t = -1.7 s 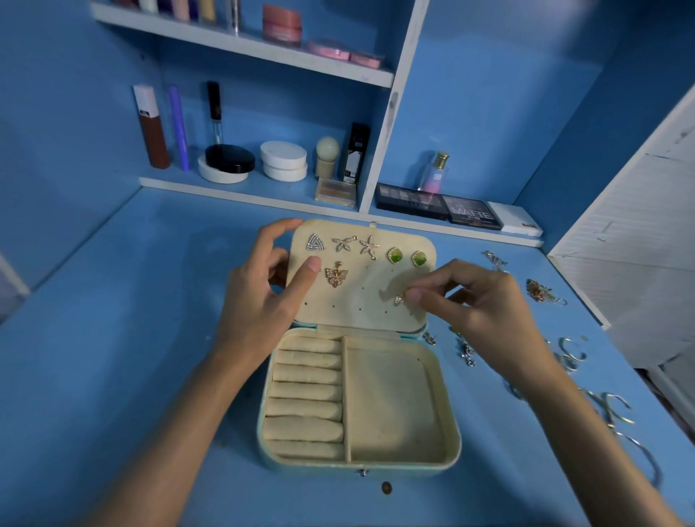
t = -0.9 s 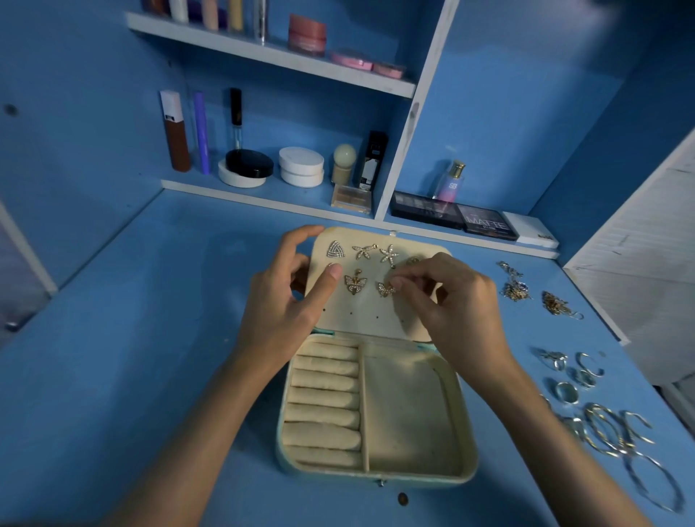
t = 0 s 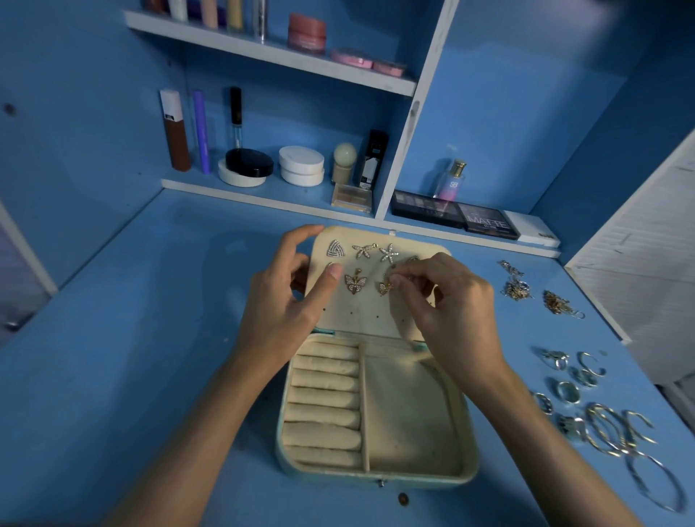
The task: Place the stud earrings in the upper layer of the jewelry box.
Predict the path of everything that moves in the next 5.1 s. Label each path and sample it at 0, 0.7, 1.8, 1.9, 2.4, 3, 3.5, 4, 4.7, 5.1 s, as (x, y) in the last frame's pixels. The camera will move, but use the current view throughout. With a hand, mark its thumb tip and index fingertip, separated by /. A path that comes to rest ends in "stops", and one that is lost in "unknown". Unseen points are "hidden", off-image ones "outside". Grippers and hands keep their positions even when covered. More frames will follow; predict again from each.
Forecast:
cream perforated earring panel of the jewelry box: (378, 285) (378, 284) (381, 290) (381, 291) (379, 302) (377, 322) (371, 359) (396, 370) (392, 374) (391, 375)
gold butterfly stud earring: (384, 287) (384, 288) (388, 294) (387, 295) (389, 307) hidden hidden hidden hidden hidden
left hand: (341, 266)/(329, 228) (340, 267)/(329, 228) (327, 254)/(305, 225) (329, 270)/(310, 257) (385, 337)/(377, 301) (388, 356)/(381, 323) (412, 362)/(403, 349) (398, 381)/(396, 359) (391, 393)/(378, 365) (389, 395)/(378, 365)
right hand: (399, 276)/(393, 278) (397, 278)/(394, 276) (389, 281)/(398, 223) (390, 285)/(398, 223) (395, 298)/(400, 242) (403, 311)/(410, 265) (434, 381)/(418, 330) (512, 285)/(506, 249) (452, 267)/(448, 269) (445, 268)/(444, 271)

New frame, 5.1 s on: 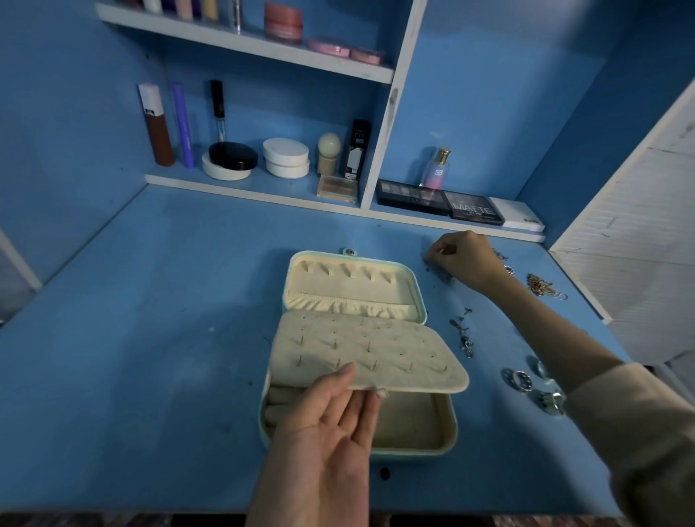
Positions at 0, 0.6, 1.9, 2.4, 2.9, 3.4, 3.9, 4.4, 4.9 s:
tiny earring back: hidden hidden hidden (435, 297) (380, 319) (368, 341) (366, 352) stops
left hand: (363, 372)/(353, 344) (363, 373)/(352, 345) (361, 371)/(365, 360) (360, 368)/(357, 355) (361, 367)/(361, 351) (359, 370)/(356, 340) (356, 373)/(350, 342) (355, 372)/(358, 342) (354, 369)/(355, 349)
right hand: (430, 254)/(429, 257) (432, 258)/(428, 258) (441, 308)/(436, 305) (440, 301)/(437, 296) (388, 321)/(381, 322) (368, 339)/(362, 342) (368, 351)/(360, 350) stops

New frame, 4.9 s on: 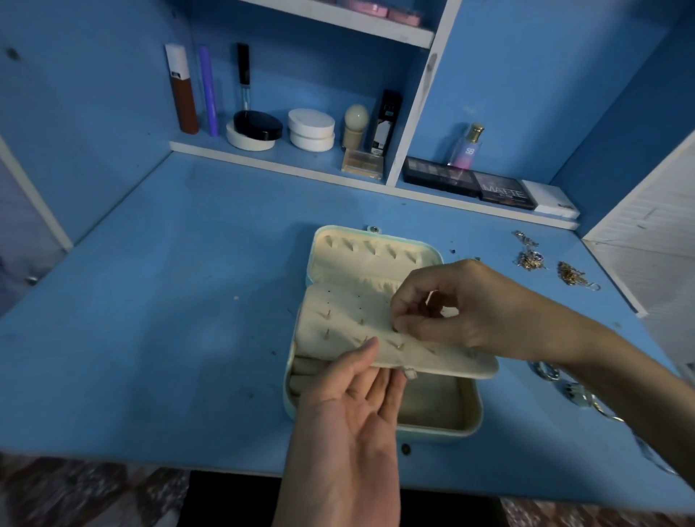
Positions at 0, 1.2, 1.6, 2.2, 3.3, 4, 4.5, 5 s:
cream perforated earring panel of the jewelry box: (388, 331) (391, 248) (385, 248) stops
small oval drop stud earring: hidden hidden hidden hidden hidden (449, 259) (415, 254) (415, 245)
left hand: (386, 342)/(391, 321) (321, 214)/(318, 177) (325, 224)/(331, 187) (323, 225)/(327, 190) (323, 225)/(328, 188) (323, 225)/(328, 187) stops
right hand: (394, 325)/(390, 327) (459, 246)/(443, 233) (479, 269)/(463, 256) (509, 314)/(494, 313) (474, 284)/(466, 278) (462, 271)/(458, 256) (421, 253)/(419, 254) (418, 240)/(428, 247)

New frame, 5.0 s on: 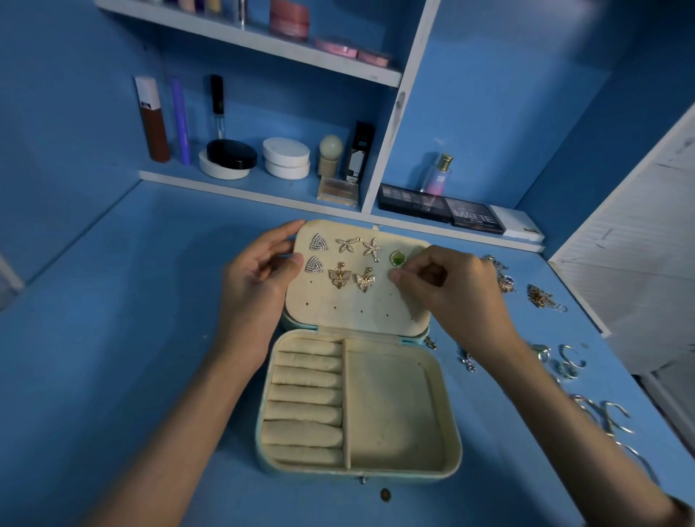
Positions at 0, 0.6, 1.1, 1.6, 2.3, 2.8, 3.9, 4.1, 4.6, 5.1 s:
right hand: (392, 272)/(403, 279) (416, 284)/(403, 283) (458, 304)/(449, 301) (451, 298)/(443, 292) (446, 293)/(441, 295) (452, 304)/(445, 301) (437, 278)/(437, 279) (438, 282)/(435, 285) (443, 305)/(439, 304) (444, 296)/(441, 299)

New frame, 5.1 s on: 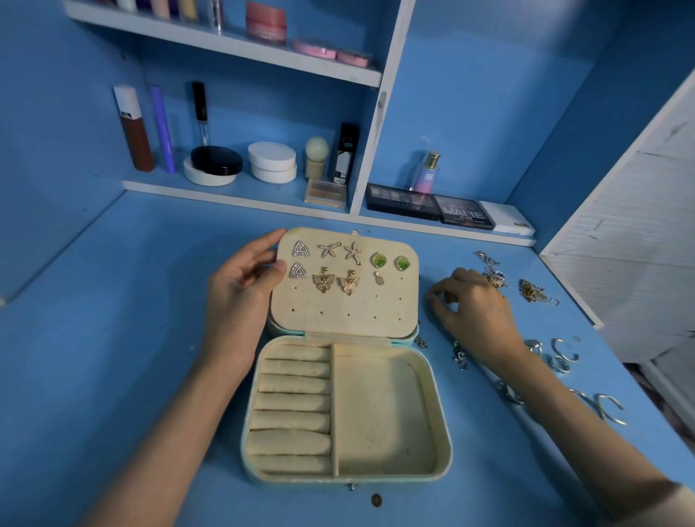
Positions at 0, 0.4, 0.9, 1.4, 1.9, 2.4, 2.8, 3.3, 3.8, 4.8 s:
cream perforated earring panel of the jewelry box: (345, 283) (346, 282) (350, 279) (359, 283) (356, 351) (357, 366) stops
tiny earring back: (429, 293) (397, 231) hidden hidden hidden (396, 348) (392, 351) (389, 358) (393, 356) (392, 364)
left hand: (284, 263)/(286, 227) (284, 263)/(286, 226) (394, 322)/(389, 283) (380, 310)/(399, 289) (386, 362)/(393, 333) (374, 390)/(386, 351) (374, 388)/(393, 349) (411, 396)/(399, 352) (428, 470)/(400, 368) (424, 473)/(404, 375)
right hand: (434, 295)/(431, 297) (406, 224)/(399, 230) (408, 225)/(404, 236) (424, 243)/(418, 248) (450, 356)/(440, 357) (397, 345)/(392, 352) (394, 345)/(386, 352) (393, 353)/(385, 359) (401, 351)/(391, 356) (401, 360)/(395, 365)

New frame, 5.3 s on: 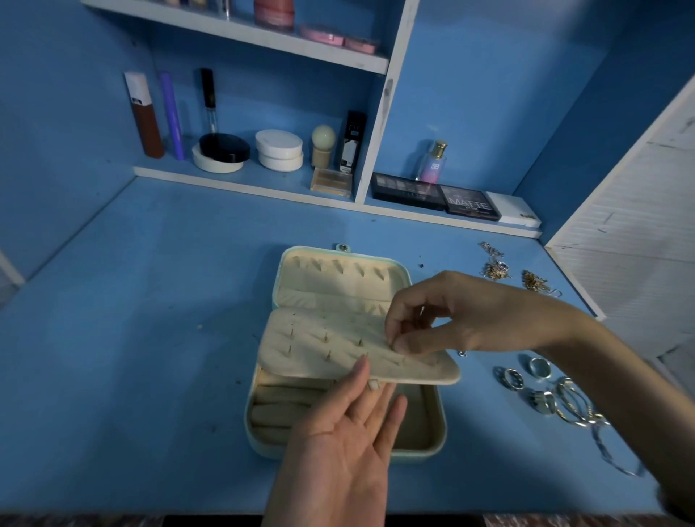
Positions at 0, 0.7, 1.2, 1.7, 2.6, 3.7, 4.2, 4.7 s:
cream perforated earring panel of the jewelry box: (355, 347) (363, 277) (353, 268) (350, 268) stops
small oval drop stud earring: hidden (391, 286) (381, 266) stops
small oval drop stud earring: hidden hidden hidden hidden (433, 294) (406, 266) stops
left hand: (421, 442)/(405, 356) (386, 307)/(395, 288) (280, 234)/(277, 209) (287, 242)/(296, 225) stops
right hand: (394, 342)/(384, 346) (438, 288)/(428, 282) (426, 268)/(415, 257) (460, 280)/(446, 278) (438, 292)/(432, 290) (409, 273)/(409, 264) stops

